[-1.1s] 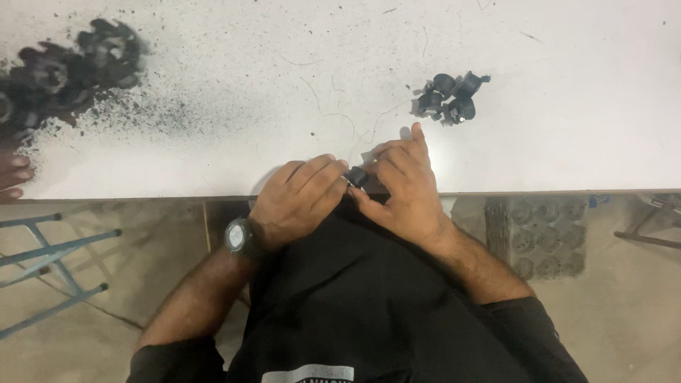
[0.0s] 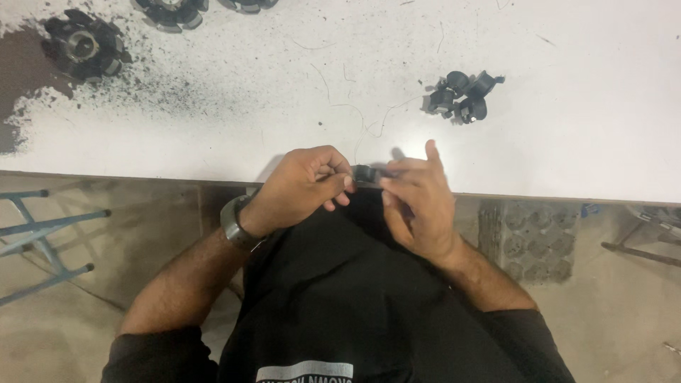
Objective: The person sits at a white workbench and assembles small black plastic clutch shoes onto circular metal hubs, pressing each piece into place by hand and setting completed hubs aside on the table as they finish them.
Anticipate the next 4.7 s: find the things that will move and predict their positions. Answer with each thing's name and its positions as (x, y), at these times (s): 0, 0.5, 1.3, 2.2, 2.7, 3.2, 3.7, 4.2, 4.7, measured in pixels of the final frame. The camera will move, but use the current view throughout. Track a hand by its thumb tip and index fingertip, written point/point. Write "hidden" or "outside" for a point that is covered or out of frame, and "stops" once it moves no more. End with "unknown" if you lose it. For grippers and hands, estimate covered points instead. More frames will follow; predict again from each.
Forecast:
small blade tool with pale taped handle: (383, 173) (366, 188) (367, 184) (554, 134) (540, 119) (520, 119) (495, 102) (471, 147) (408, 187)
bunch of black plastic clutch shoes: (461, 97) (461, 97) (461, 97) outside outside outside outside hidden hidden
round metal hub with black shoes: (248, 3) (248, 3) (248, 3) (248, 3) (248, 3) (248, 3) (298, 4) (378, 169) (377, 169)
left hand: (348, 179)/(349, 179) (349, 180)/(348, 180) (352, 178)/(352, 177) outside unknown
right hand: (382, 190)/(381, 180) (365, 202)/(371, 195) (368, 200)/(370, 194) (543, 145)/(576, 128) (536, 124)/(544, 120) (516, 122)/(521, 121) (494, 109)/(497, 109) (465, 155)/(488, 141) (404, 185)/(411, 177)

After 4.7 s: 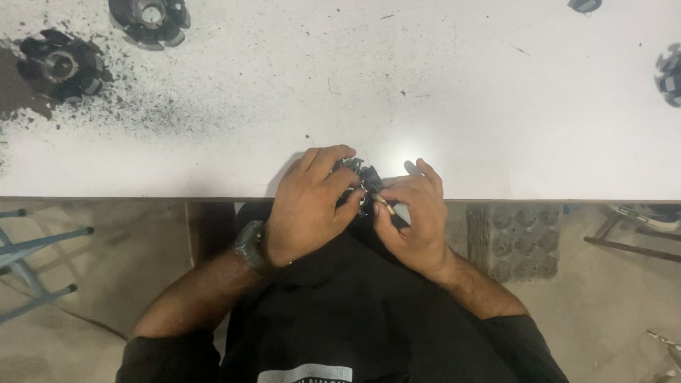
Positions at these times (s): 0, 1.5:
small blade tool with pale taped handle: (384, 203) (378, 183)
round metal hub with black shoes: (355, 185) (353, 163)
left hand: (358, 194)/(353, 179) (350, 169)/(348, 164)
right hand: (381, 201)/(386, 194) (372, 183)/(376, 172)

